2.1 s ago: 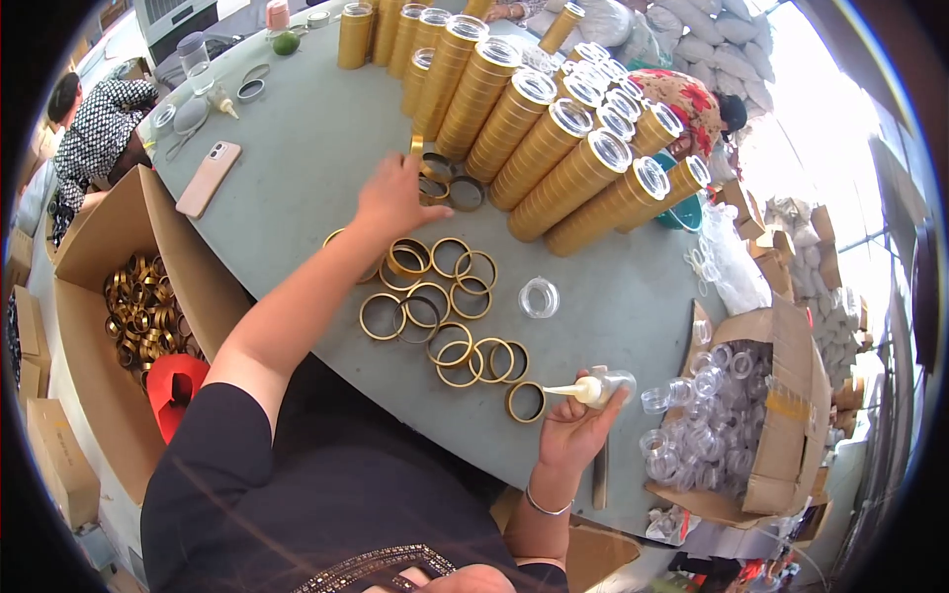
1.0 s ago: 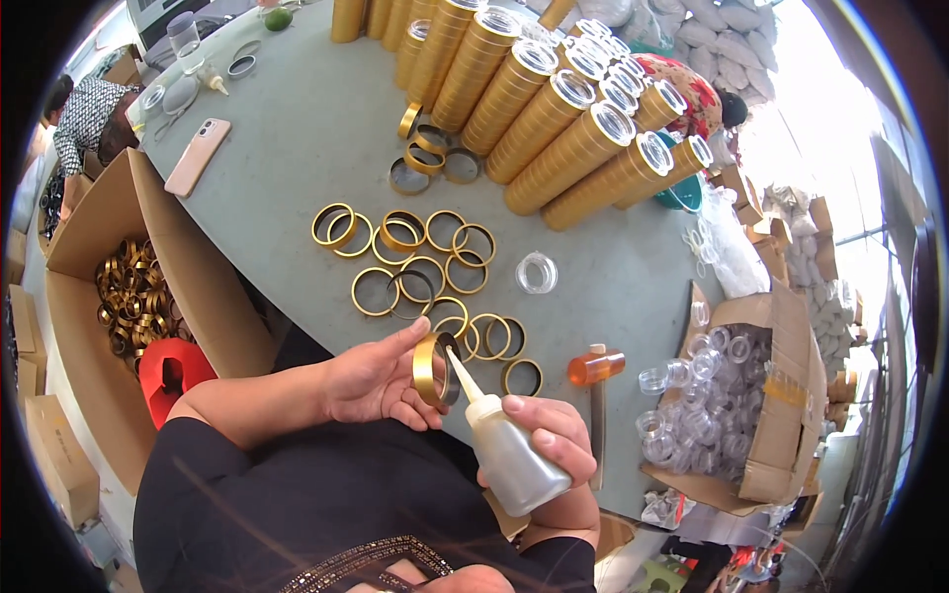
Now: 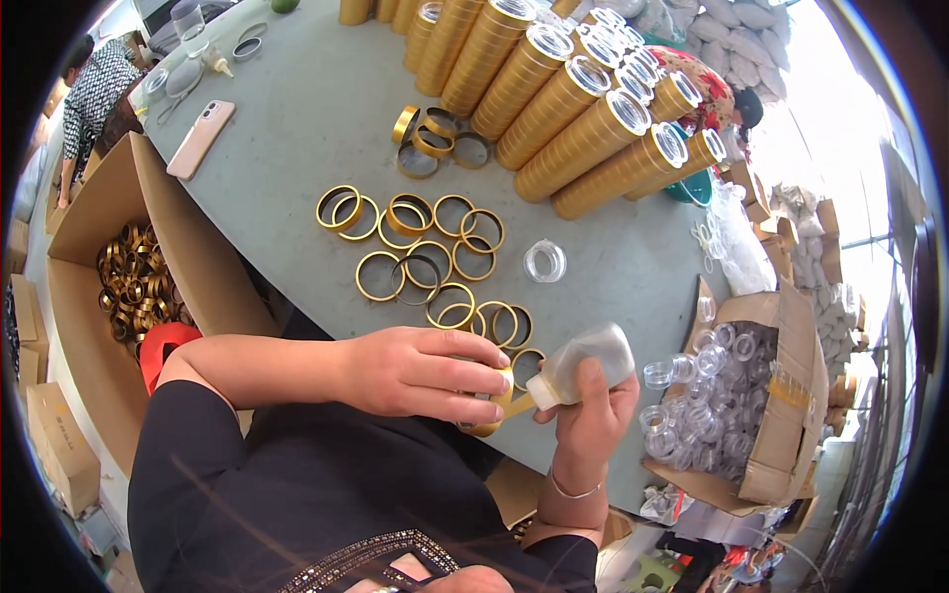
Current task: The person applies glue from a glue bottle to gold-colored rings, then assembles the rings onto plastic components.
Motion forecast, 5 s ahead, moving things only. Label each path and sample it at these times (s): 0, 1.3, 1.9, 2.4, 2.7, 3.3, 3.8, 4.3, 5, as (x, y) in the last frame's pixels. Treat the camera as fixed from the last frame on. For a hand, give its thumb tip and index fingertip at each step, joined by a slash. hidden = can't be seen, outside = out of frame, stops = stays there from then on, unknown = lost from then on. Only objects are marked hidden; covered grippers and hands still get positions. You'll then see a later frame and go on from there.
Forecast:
glue bottle: (581, 368) (611, 354) (605, 437) (508, 465) (519, 450) (579, 374) (603, 352) (615, 354) (511, 468)
gold ring: (486, 400) (494, 207) stops
gold ring: (405, 125) (363, 136) (389, 247) (442, 385) (454, 388) (481, 409) (352, 140) (337, 136) (337, 136)
gold ring: (432, 141) (432, 141) (432, 141) (432, 141) (432, 141) (432, 141) (432, 141) (423, 142) (462, 368)
left hand: (468, 407)/(495, 410) (366, 164)/(366, 125) (380, 252)/(391, 226) (428, 321)/(455, 387) (443, 374)/(466, 360) (463, 419)/(487, 413) (367, 164)/(358, 112) (432, 163)/(409, 128) (449, 321)/(472, 379)
right hand: (587, 362)/(581, 342) (637, 365)/(608, 336) (575, 462)/(642, 409) (497, 445)/(532, 439) (502, 440)/(541, 428) (585, 371)/(583, 352) (625, 357)/(600, 337) (642, 368)/(609, 338) (509, 443)/(545, 448)

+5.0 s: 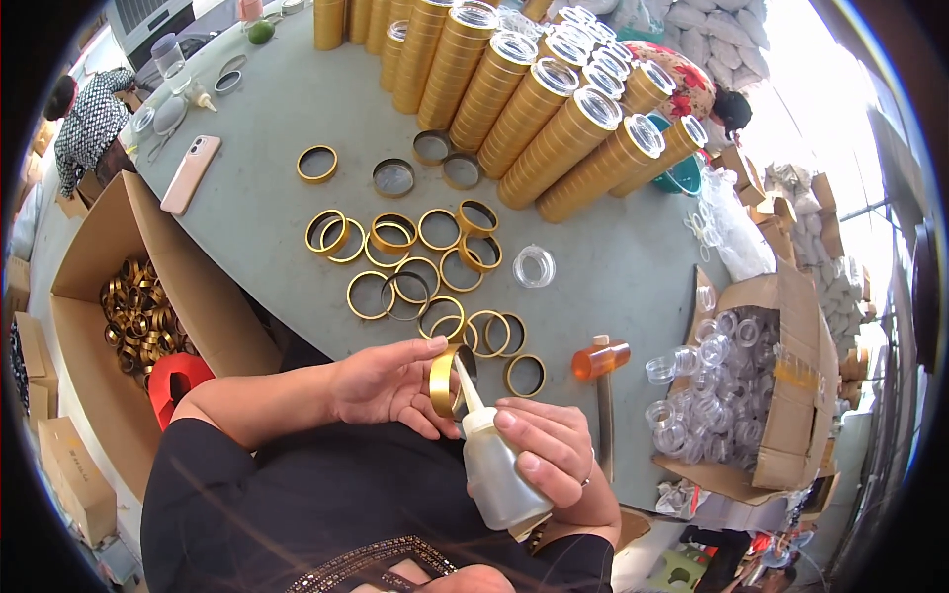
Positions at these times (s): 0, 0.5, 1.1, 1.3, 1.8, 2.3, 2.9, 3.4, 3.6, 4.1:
glue bottle: (501, 474) (550, 444) (569, 351) (608, 354) (617, 346) (631, 397) (606, 453) (493, 488) (488, 481) (545, 446)
gold ring: (451, 380) (468, 391) (490, 410) (337, 192) (270, 192) stops
gold ring: (393, 178) (393, 178) (393, 178) (393, 178) (394, 176) (392, 183) (385, 360) (431, 398) (434, 407) (454, 419)
left hand: (434, 335)/(463, 389) (447, 417)/(484, 357) (459, 411)/(493, 423) (337, 231)/(326, 185) (399, 193)/(387, 152) (392, 216)/(392, 175) (381, 371)/(394, 336) (408, 347)/(441, 410) (415, 355)/(447, 414) (438, 454)/(465, 374)
right hand: (499, 449)/(531, 452) (517, 439)/(559, 414) (594, 339)/(562, 334) (635, 352)/(599, 337) (646, 351)/(606, 331) (657, 416)/(637, 363) (591, 482)/(638, 420) (492, 466)/(525, 467) (491, 454)/(511, 457) (494, 459)/(557, 410)

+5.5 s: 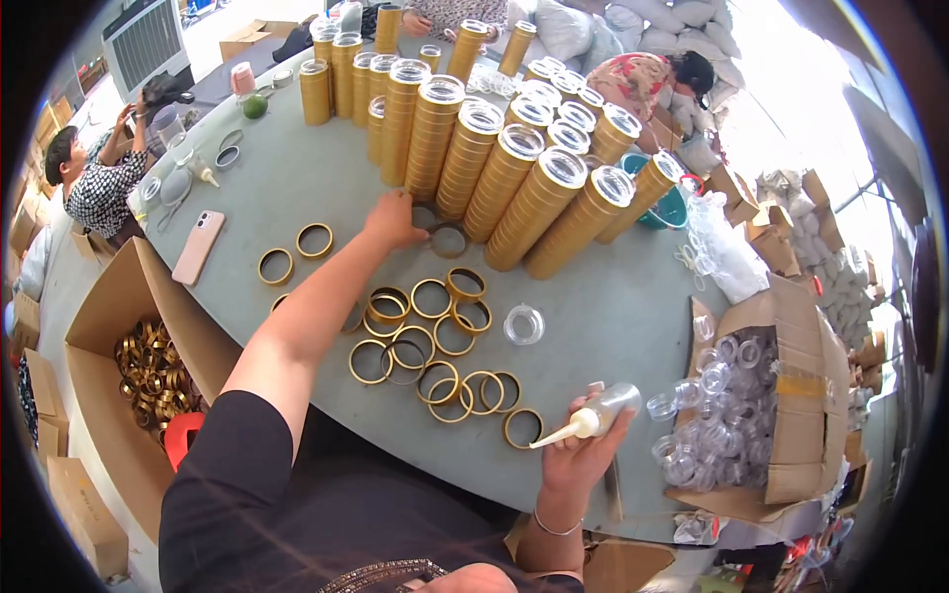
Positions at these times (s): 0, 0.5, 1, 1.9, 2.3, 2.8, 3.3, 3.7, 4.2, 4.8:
glue bottle: (602, 411) (601, 415) (614, 446) (507, 512) (547, 492) (561, 427) (613, 422) (614, 423) (607, 449) (497, 533)
gold ring: (421, 218) (397, 228) (366, 247) (458, 458) (473, 468) (487, 483) (396, 323) (360, 246) stops
gold ring: (448, 240) (448, 240) (448, 240) (448, 240) (448, 240) (448, 240) (448, 240) (445, 223) (382, 428) (441, 459)
left hand: (421, 237)/(408, 199) (404, 252)/(401, 211) (362, 270)/(369, 226) (443, 408)/(474, 473) (468, 496)/(493, 434) (468, 484)/(496, 485) (386, 261)/(379, 217) (451, 243)/(436, 206) (376, 451)/(399, 406) (422, 412)/(454, 461)
right hand: (631, 411)/(597, 385) (627, 416)/(598, 391) (626, 463)/(624, 418) (511, 493)/(529, 491) (502, 502)/(559, 462) (575, 414)/(552, 406) (641, 423)/(605, 404) (638, 427)/(607, 401) (624, 465)/(609, 422) (485, 521)/(517, 516)

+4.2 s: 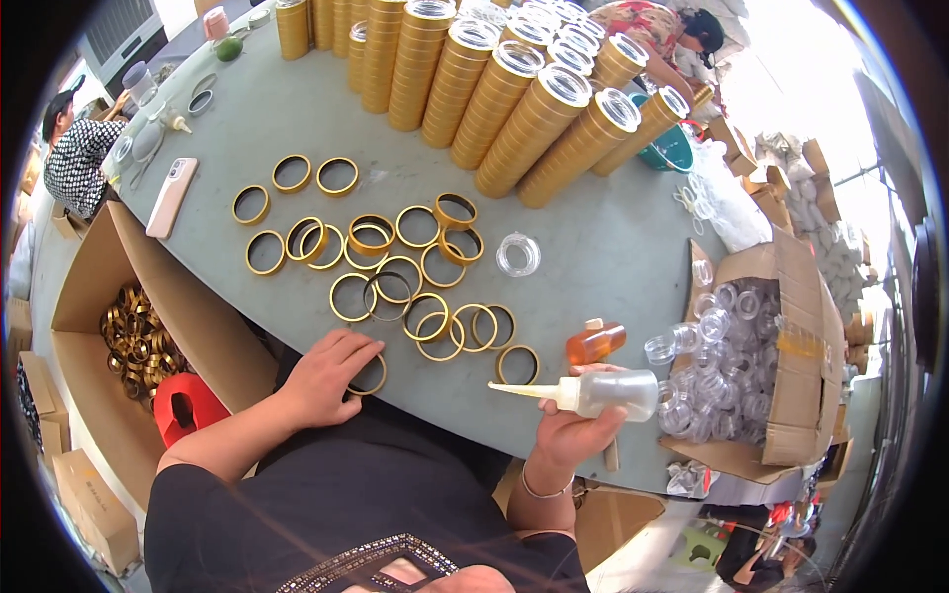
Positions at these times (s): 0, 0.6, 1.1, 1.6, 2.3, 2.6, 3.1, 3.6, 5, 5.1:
glue bottle: (608, 394) (492, 492) (507, 470) (557, 396) (561, 366) (559, 365) (472, 362) (241, 124) (258, 127) (258, 127)
gold ring: (363, 372) (427, 405) (434, 415) (458, 437) (202, 223) stops
orange-headed mallet: (596, 350) (596, 350) (596, 350) (596, 350) (596, 350) (596, 350) (596, 350) (613, 387) (640, 450) (640, 450)
left hand: (360, 398)/(381, 347) (405, 353)/(441, 407) (428, 411)/(448, 386) (443, 447)/(474, 448) (216, 235)/(192, 202) (279, 233)/(261, 202) (454, 379)/(471, 333) (252, 113)/(242, 101) (493, 369)/(520, 349) (488, 359)/(514, 339)
right hand: (627, 413)/(609, 363) (478, 477)/(513, 474) (498, 451)/(509, 443) (551, 393)/(555, 370) (585, 370)/(559, 351) (595, 376)/(561, 340) (502, 393)/(494, 357) (590, 413)/(610, 401) (625, 382)/(655, 367) (621, 377)/(651, 363)

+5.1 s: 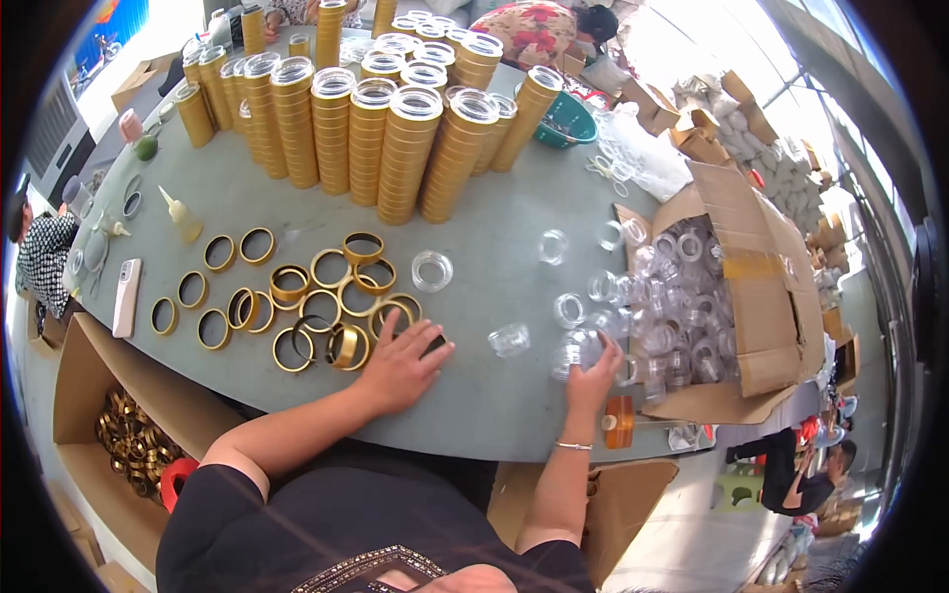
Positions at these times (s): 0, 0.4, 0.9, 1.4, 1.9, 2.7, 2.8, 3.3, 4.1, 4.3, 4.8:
stack of clear plastic rings: (578, 353) (497, 363) (458, 360) (458, 360) (454, 360) (456, 356) (458, 357) (454, 352) (452, 358) stops
left hand: (435, 376)/(452, 351) (473, 397)/(491, 349) (471, 386)/(478, 347) (469, 383)/(473, 345) (464, 383)/(468, 345) (466, 379)/(474, 342) (468, 381)/(477, 345) (465, 377)/(471, 340) (463, 383)/(469, 347) stops
right hand: (577, 357)/(603, 335) (498, 357)/(518, 312) (556, 206)/(562, 204) (519, 207)/(523, 193) (620, 204)/(624, 201) (531, 210)/(537, 204) (509, 205)/(518, 188) (690, 259)/(700, 256) (655, 198)/(667, 203) (648, 199)/(663, 197) (638, 231)/(645, 212)

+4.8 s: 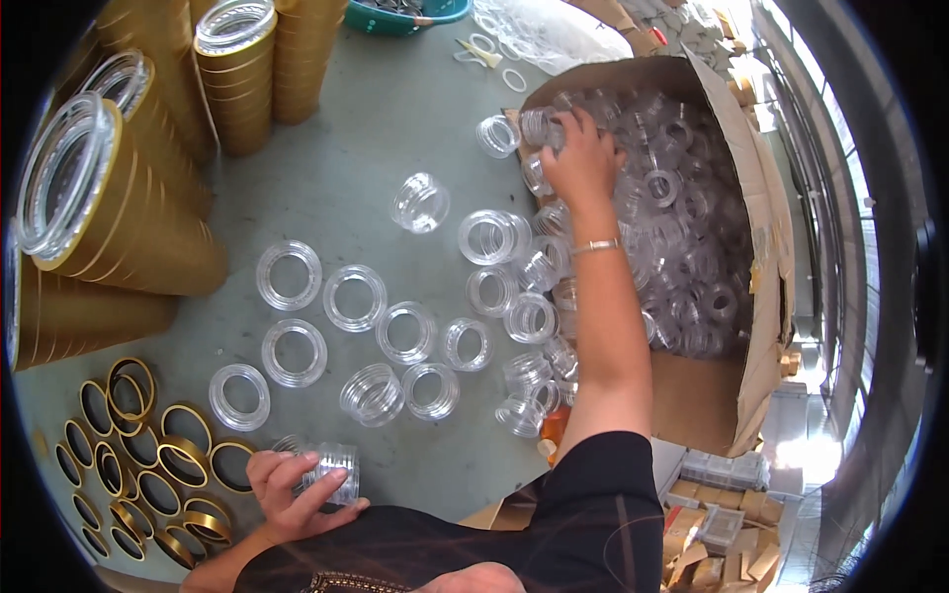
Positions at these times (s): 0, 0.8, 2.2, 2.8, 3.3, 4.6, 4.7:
cardboard box of clear plastic parts: (675, 252) (694, 253) (689, 240) (667, 217) stops
clear plastic ring: hidden hidden hidden hidden hidden (275, 574) (256, 561)
left hand: (355, 499)/(337, 478) (357, 494)/(342, 473) (452, 492)/(489, 478) (426, 458)/(431, 435) (358, 537)/(358, 539) (299, 573)/(260, 563) (284, 563)/(245, 551)
right hand: (550, 150)/(559, 118) (556, 245)/(583, 201) (620, 313)/(644, 312) (534, 341)/(565, 317) (460, 436)/(521, 424) (345, 498)/(322, 474) (292, 511)/(269, 481)

